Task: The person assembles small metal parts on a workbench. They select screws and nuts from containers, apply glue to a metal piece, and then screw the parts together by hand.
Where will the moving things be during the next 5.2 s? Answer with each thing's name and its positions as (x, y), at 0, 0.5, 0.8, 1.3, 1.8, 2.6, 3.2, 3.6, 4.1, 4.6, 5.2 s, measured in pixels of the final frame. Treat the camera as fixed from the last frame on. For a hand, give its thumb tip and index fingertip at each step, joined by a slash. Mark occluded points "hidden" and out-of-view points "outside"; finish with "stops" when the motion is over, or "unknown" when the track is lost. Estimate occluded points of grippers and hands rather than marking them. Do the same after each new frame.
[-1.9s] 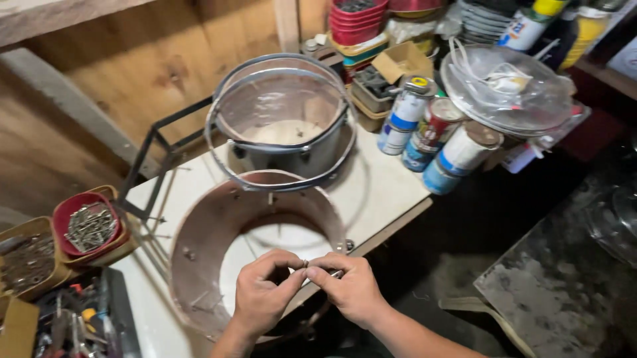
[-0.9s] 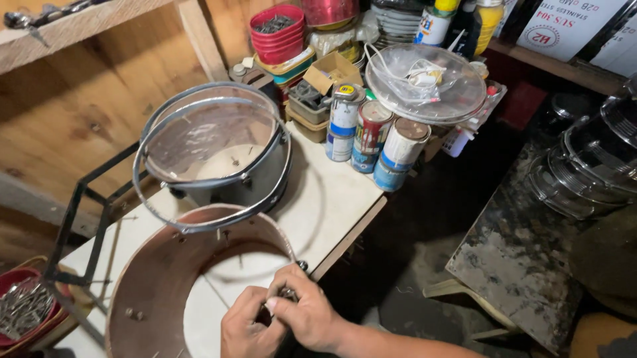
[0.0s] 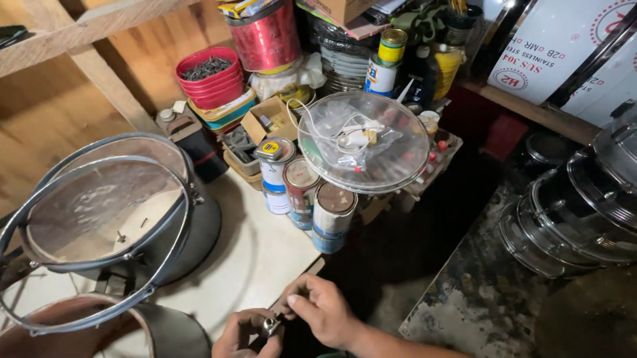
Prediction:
white glue bottle with red nozzle: (403, 95) (403, 95) (403, 95) (403, 95) (403, 95) hidden hidden hidden (397, 84) (332, 152) (140, 356)
small metal sleeve nut: (282, 314) (338, 293) (339, 291) hidden hidden hidden hidden hidden hidden hidden hidden
chrome drum lug: (270, 325) (268, 315) (258, 318) (263, 281) hidden hidden hidden hidden hidden hidden hidden
left hand: (280, 326)/(268, 328) (273, 314)/(281, 301) (267, 314)/(273, 310) (282, 277)/(281, 281) (298, 171)/(299, 174) (277, 212)/(273, 214) (284, 224)/(282, 224) (286, 224)/(283, 223) (292, 220)/(289, 221) (286, 208)/(289, 215) outside/(132, 328)
right hand: (288, 296)/(286, 300) (335, 296)/(335, 289) (338, 296)/(334, 285) (365, 239)/(361, 236) (439, 161)/(431, 164) (394, 99)/(382, 104) (390, 108)/(376, 110) (401, 101)/(379, 108) (418, 88)/(398, 77) unknown

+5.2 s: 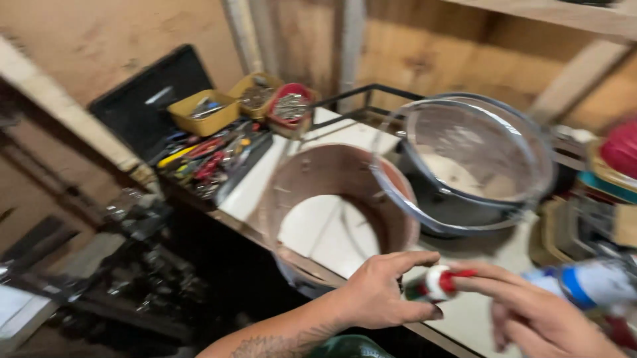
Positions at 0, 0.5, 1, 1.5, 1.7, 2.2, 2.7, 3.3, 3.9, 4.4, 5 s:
white glue bottle with red nozzle: (434, 284) (289, 243) (257, 237) (201, 187) (165, 169) (137, 169) (111, 175) (112, 177) (117, 178) (121, 179) (125, 192)
small metal sleeve nut: hidden hidden (352, 221) (268, 188) (240, 182) (210, 184) (201, 194) (203, 197) (203, 196) (205, 196) (211, 195)
left hand: (437, 315)/(438, 258) (304, 264)/(301, 238) (271, 249)/(265, 229) (212, 201)/(206, 169) (171, 182)/(170, 152) (134, 183)/(142, 152) (109, 185)/(124, 159) (105, 185)/(121, 160) (111, 189)/(127, 161) (116, 189)/(131, 162) (138, 201)/(123, 173)
right hand: (504, 313)/(453, 285) (377, 228)/(364, 214) (355, 224)/(353, 218) (272, 193)/(276, 185) (243, 187)/(247, 177) (209, 191)/(214, 184) (203, 200)/(205, 189) (205, 202)/(207, 191) (206, 201)/(208, 191) (208, 200)/(209, 190) (213, 199)/(216, 193)

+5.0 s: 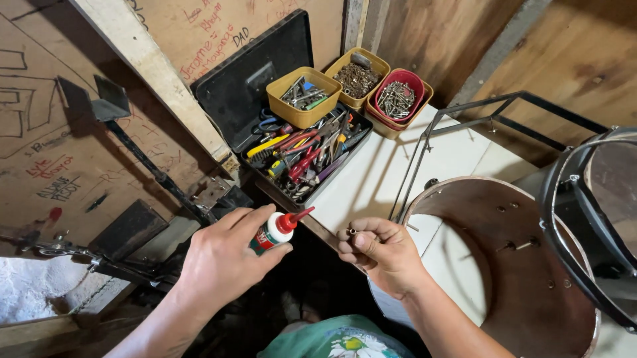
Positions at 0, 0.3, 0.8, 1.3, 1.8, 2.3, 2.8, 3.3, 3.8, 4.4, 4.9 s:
white glue bottle with red nozzle: (273, 232) (283, 234) (290, 228) (290, 229) (293, 232) (292, 231) (292, 231) (290, 229) stops
small metal sleeve nut: (351, 232) (357, 243) (357, 246) (358, 251) (365, 255) stops
left hand: (285, 243)/(269, 205) (281, 238)/(285, 210) (293, 239)/(303, 212) (290, 242)/(304, 212) (293, 245)/(308, 217) (296, 242)/(310, 215) (293, 247)/(308, 214) stops
right hand: (357, 240)/(354, 228) (361, 248)/(355, 236) (359, 254)/(356, 240) (365, 258)/(359, 249) (373, 259)/(366, 249) stops

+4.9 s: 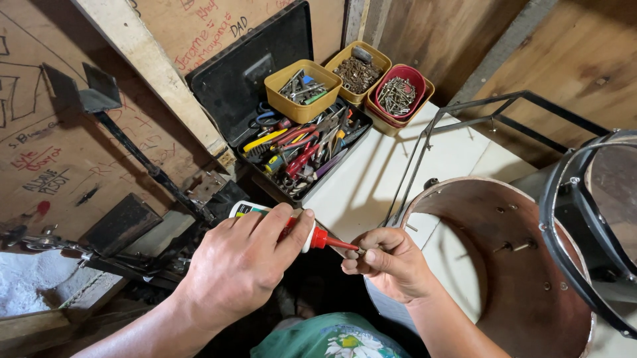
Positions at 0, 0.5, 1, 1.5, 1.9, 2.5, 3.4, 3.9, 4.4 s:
white glue bottle with red nozzle: (289, 227) (285, 226) (276, 227) (237, 152) (240, 116) stops
small metal sleeve nut: (362, 252) (362, 251) (364, 253) (346, 245) (347, 237) (343, 238) (378, 207) (379, 205) (386, 203)
left hand: (287, 243)/(304, 211) (284, 237)/(301, 211) (293, 239)/(273, 196) (249, 157)/(236, 147) (246, 121)/(233, 116) (262, 141)/(252, 137) (352, 156)/(354, 156) (377, 119)/(386, 119) (400, 105)/(400, 106)
right hand: (367, 257)/(363, 252) (369, 258)/(367, 254) (370, 258)/(370, 252) (355, 251)/(350, 245) (349, 241)/(347, 241) (348, 242)/(347, 239) (382, 213)/(381, 209) (383, 210)/(382, 208) (390, 207)/(388, 211)

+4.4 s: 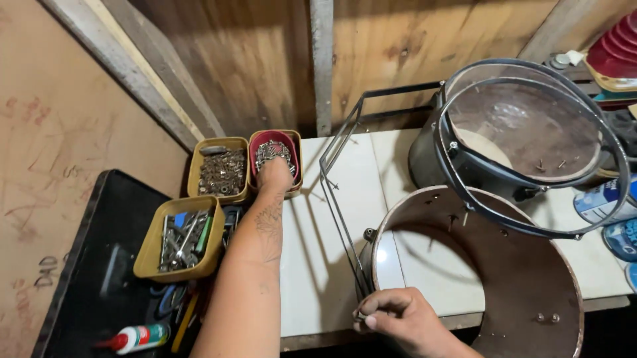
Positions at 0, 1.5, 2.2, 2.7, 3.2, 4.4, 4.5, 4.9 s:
small metal sleeve nut: (358, 315) (339, 261) (337, 262) (347, 266) (342, 266) (342, 269) (347, 269) (341, 270)
silver screw: hidden (319, 271) (323, 267) (336, 273) stops
left hand: (284, 176)/(283, 174) (325, 269)/(328, 270) (321, 267)/(326, 264) (332, 273)/(336, 273) stops
right hand: (366, 320)/(366, 320) (345, 261)/(338, 252) (346, 259)/(337, 255) (351, 250)/(349, 281) (345, 263)/(351, 275) (350, 257)/(353, 274) (351, 258)/(354, 273) (344, 262)/(346, 267)

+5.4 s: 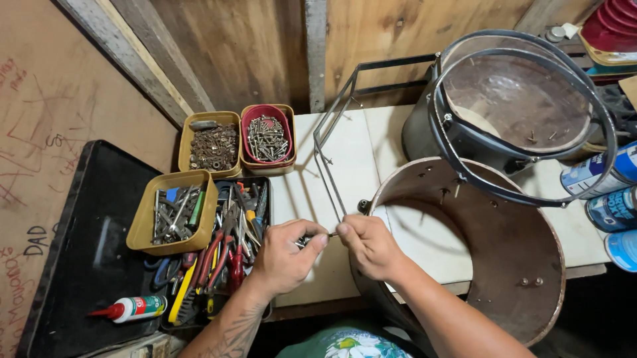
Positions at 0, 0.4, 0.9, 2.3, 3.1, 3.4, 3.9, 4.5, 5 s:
silver screw: (327, 235) (327, 231) (327, 234) (326, 236) (322, 235) (328, 236) (328, 236) (314, 241) (322, 240)
left hand: (323, 236)/(325, 233) (321, 232)/(323, 233) (320, 232)/(323, 232) (323, 234)/(325, 235) (322, 230)/(324, 233) (327, 231)/(330, 235) (326, 230)/(330, 237) (319, 242)/(317, 234) (313, 233)/(316, 245)
right hand: (339, 223)/(350, 240) (337, 226)/(339, 230) (339, 225)/(336, 233) (338, 225)/(336, 233) (328, 236)/(328, 232) (339, 225)/(345, 244) (337, 226)/(333, 232) (328, 242)/(326, 237) (328, 241)/(326, 238)

